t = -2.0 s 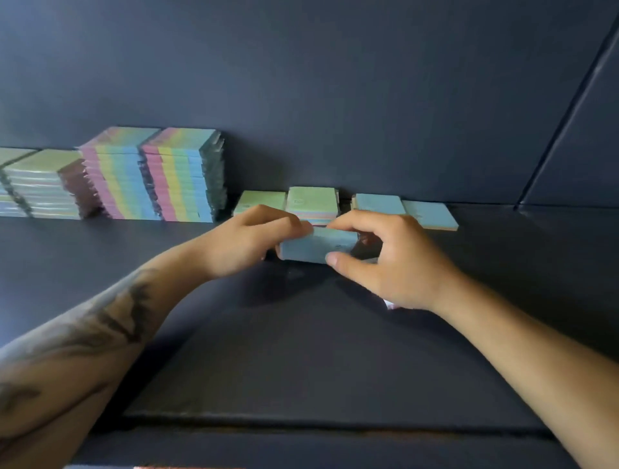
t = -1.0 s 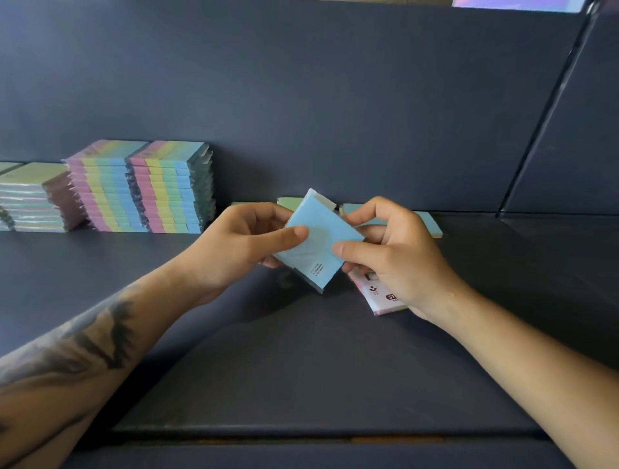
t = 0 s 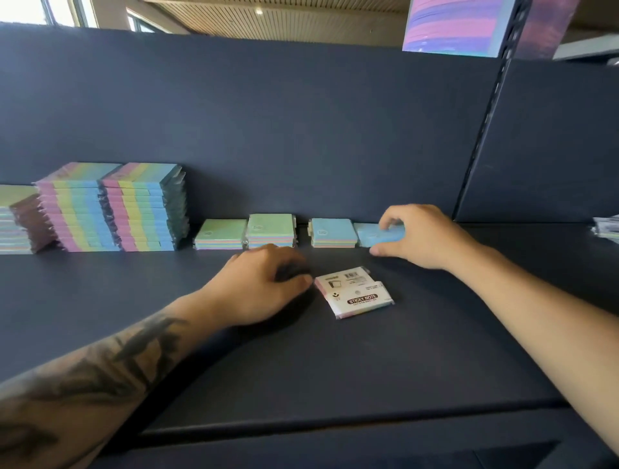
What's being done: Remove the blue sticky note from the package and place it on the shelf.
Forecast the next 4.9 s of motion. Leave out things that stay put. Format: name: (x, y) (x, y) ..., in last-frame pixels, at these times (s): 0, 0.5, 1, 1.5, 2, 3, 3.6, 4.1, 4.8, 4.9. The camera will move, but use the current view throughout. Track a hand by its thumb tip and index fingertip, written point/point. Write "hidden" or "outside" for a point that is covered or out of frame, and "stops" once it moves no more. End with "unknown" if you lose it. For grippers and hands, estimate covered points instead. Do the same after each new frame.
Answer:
rainbow striped sticky note pack: (353, 292) (353, 292) (353, 292) (346, 293) (325, 255) (116, 178) (134, 171) (150, 171) stops
left hand: (312, 278)/(306, 267) (314, 288)/(307, 269) (319, 293)/(316, 274) (315, 295)/(323, 279) (307, 261)/(298, 278) (62, 291)/(97, 268) (54, 311)/(88, 270) (63, 337)/(98, 286) outside outside
right hand: (368, 253)/(383, 232) (380, 243)/(379, 235) (364, 244)/(361, 232) (346, 315)/(334, 286) (325, 266)/(326, 228) (133, 200)/(135, 174) (139, 183)/(133, 168) (152, 266)/(168, 213) outside outside

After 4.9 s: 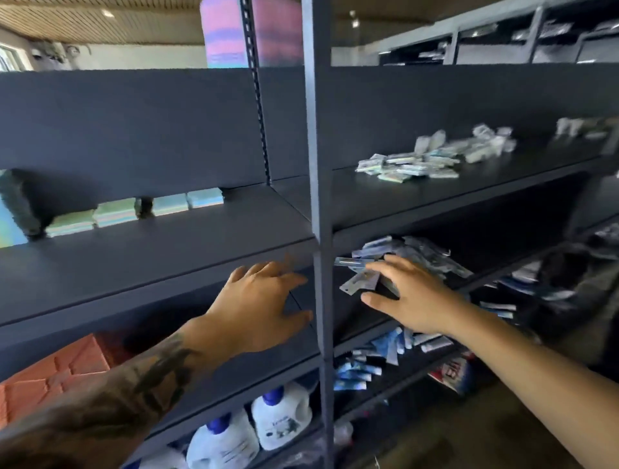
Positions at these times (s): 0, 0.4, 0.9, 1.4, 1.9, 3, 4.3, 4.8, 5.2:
blue sticky note pack: hidden hidden hidden hidden (409, 157) (430, 174) outside (67, 252) (65, 238)
blue sticky note pack: hidden hidden hidden hidden hidden (428, 169) (62, 283) (131, 240) (132, 240)
left hand: (314, 311)/(309, 271) (433, 240)/(424, 225) (453, 168)/(442, 159) (411, 163)/(411, 141) (405, 164)/(407, 154) (430, 187)/(420, 178) outside (73, 262)/(71, 255) (63, 252)/(80, 243)
right hand: (360, 295)/(364, 263) (456, 247)/(454, 229) (465, 183)/(462, 173) (448, 159)/(446, 140) (439, 157)/(429, 146) (446, 174)/(438, 166) (74, 284)/(46, 285) (131, 247)/(114, 244) (125, 251)/(109, 250)

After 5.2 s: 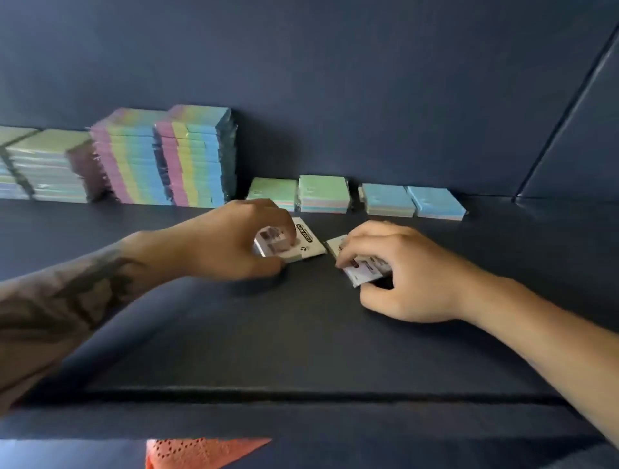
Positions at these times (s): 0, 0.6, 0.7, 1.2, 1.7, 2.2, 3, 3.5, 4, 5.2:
blue sticky note pack: (290, 242) (280, 235) (281, 231) (286, 221) (296, 204) (399, 193) (387, 192) (393, 193) stops
blue sticky note pack: (360, 260) (351, 257) (351, 257) (351, 257) (351, 257) (351, 257) (374, 260) (341, 255) (326, 253) (373, 207)
left hand: (284, 264)/(295, 244) (273, 249)/(275, 233) (271, 238)/(272, 231) (274, 221)/(280, 218) (291, 211)/(292, 216) (373, 258)/(361, 224) (374, 272)/(367, 232) (359, 261)/(325, 244) (321, 270)/(314, 242) (346, 233)/(338, 239)
right hand: (364, 290)/(338, 275) (315, 262)/(303, 234) (309, 252)/(301, 230) (310, 205)/(302, 182) (276, 235)/(301, 192) (402, 217)/(396, 186) (383, 217)/(381, 189) (379, 214)/(371, 189) (339, 281)/(330, 244) (377, 233)/(371, 190)

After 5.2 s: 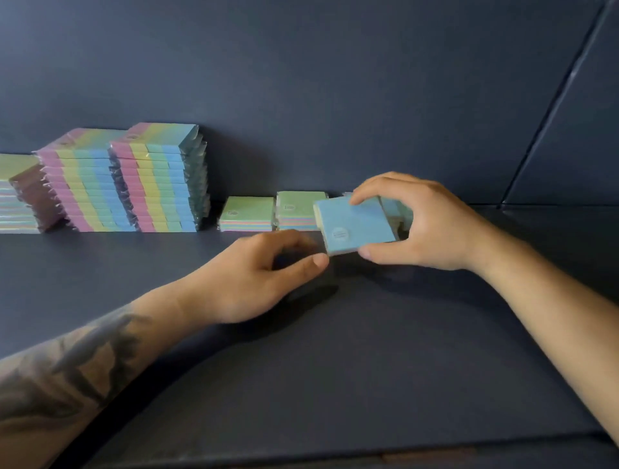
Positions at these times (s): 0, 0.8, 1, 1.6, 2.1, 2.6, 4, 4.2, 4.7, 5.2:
blue sticky note pack: (354, 224) (429, 208) (425, 208) (422, 208) (428, 206) stops
left hand: (325, 256)/(318, 261) (409, 274)/(388, 254) (408, 274)/(388, 252) (409, 275)/(388, 252) (435, 298)/(398, 259) outside/(609, 424) outside outside outside outside
right hand: (360, 253)/(351, 206) (436, 228)/(427, 205) (432, 224)/(418, 207) (428, 223)/(416, 197) (438, 290)/(438, 242) outside outside outside outside outside

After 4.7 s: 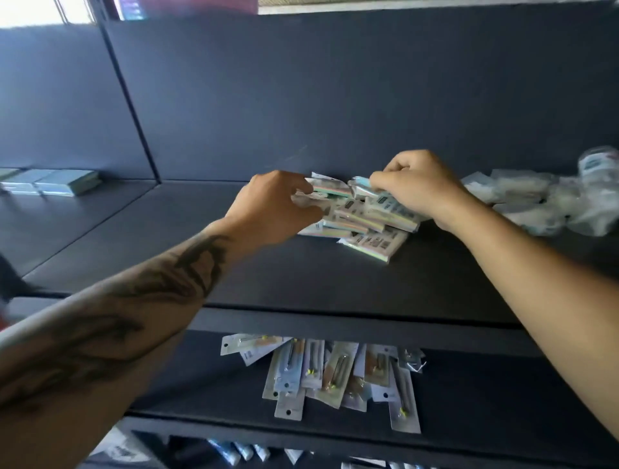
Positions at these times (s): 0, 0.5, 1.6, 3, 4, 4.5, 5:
blue sticky note pack: (309, 201) (4, 325) outside outside outside outside outside
blue sticky note pack: (370, 186) (82, 281) outside outside stops
left hand: (319, 208)/(312, 191) (7, 347)/(22, 306) outside outside outside outside outside
right hand: (370, 180)/(383, 185) (76, 290)/(87, 282) outside outside outside outside outside

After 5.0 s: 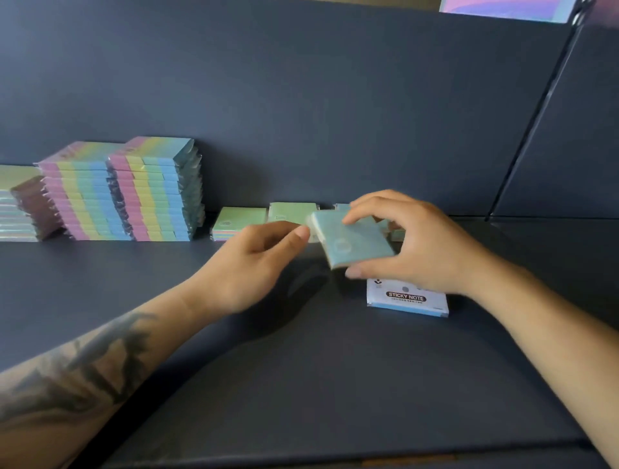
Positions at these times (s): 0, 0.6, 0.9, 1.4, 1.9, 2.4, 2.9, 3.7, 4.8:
blue sticky note pack: (352, 239) (361, 212) stops
blue sticky note pack: (406, 293) (406, 293) (406, 293) (410, 291) (410, 287) (406, 265) (403, 267) (415, 214) (430, 223)
left hand: (313, 225)/(310, 248) (319, 285)/(315, 254) (320, 287)/(317, 254) (385, 312)/(382, 269) (393, 294)/(390, 274) (379, 262)/(364, 282) (379, 260)/(363, 283) (397, 291)/(384, 265) (398, 307)/(380, 274)
right hand: (348, 276)/(343, 227) (355, 230)/(358, 210) (363, 236)/(357, 211) (414, 251)/(406, 239) (419, 310)/(412, 283) (427, 247)/(427, 240) (390, 301)/(388, 247) (412, 233)/(405, 214) (459, 323)/(450, 283)

